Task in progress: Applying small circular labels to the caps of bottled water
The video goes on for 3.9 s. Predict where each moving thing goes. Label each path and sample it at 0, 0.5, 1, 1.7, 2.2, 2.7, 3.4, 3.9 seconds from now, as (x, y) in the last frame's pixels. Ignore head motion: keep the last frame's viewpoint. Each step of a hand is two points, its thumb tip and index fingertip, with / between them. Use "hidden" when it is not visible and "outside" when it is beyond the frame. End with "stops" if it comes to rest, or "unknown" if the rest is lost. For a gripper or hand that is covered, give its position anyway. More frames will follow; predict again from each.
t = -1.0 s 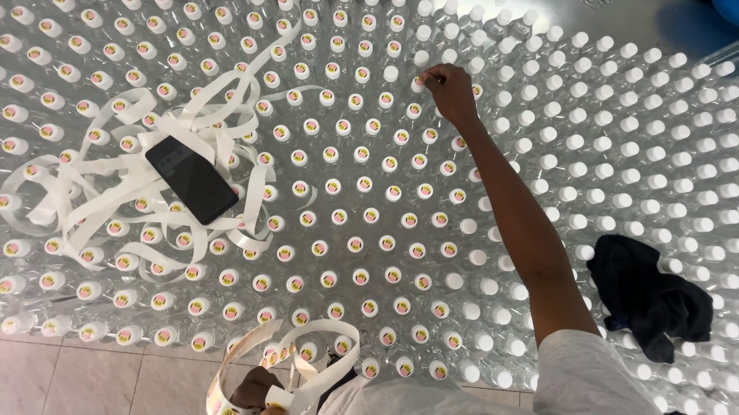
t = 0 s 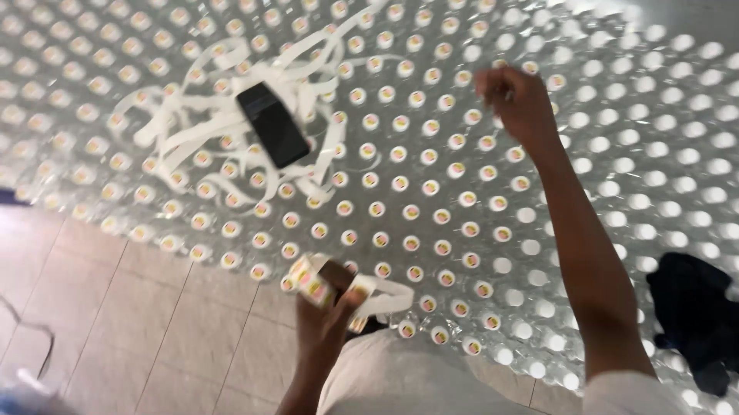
strip of round pink and yellow labels: (311, 282) (356, 272) (346, 286) (366, 286) (369, 281) (384, 283) stops
left hand: (364, 282)/(350, 294) (404, 304)/(397, 289) (401, 302)/(406, 291) (419, 312)/(419, 295) (429, 312)/(411, 308) (431, 307)/(433, 292) (441, 315)/(431, 293) (442, 310)/(434, 299)
right hand: (488, 91)/(481, 101) (409, 303)/(410, 277) (407, 306)/(412, 294) (428, 312)/(446, 281) (441, 314)/(464, 283) (453, 305)/(486, 264) (449, 320)/(496, 284) (451, 313)/(490, 281)

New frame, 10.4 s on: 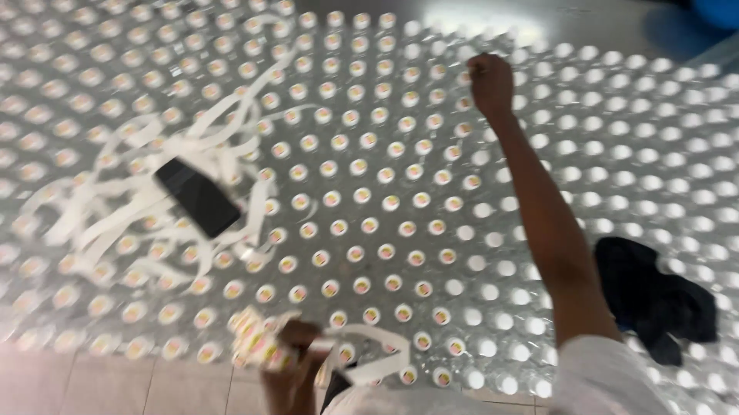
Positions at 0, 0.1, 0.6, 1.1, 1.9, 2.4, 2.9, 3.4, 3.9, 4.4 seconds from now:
strip of round pink and yellow labels: (259, 340) (258, 328) (198, 400) outside outside outside outside outside outside outside
empty white backing strip: (381, 352) (374, 349) (353, 329) outside (133, 152) (133, 152) (133, 152) hidden hidden hidden
left hand: (334, 363)/(336, 360) (328, 341)/(329, 338) (237, 396)/(257, 375) outside outside outside outside outside outside outside
right hand: (478, 70)/(467, 66) (458, 96)/(449, 99) (341, 290)/(306, 285) outside (242, 392)/(272, 399) outside outside outside outside outside

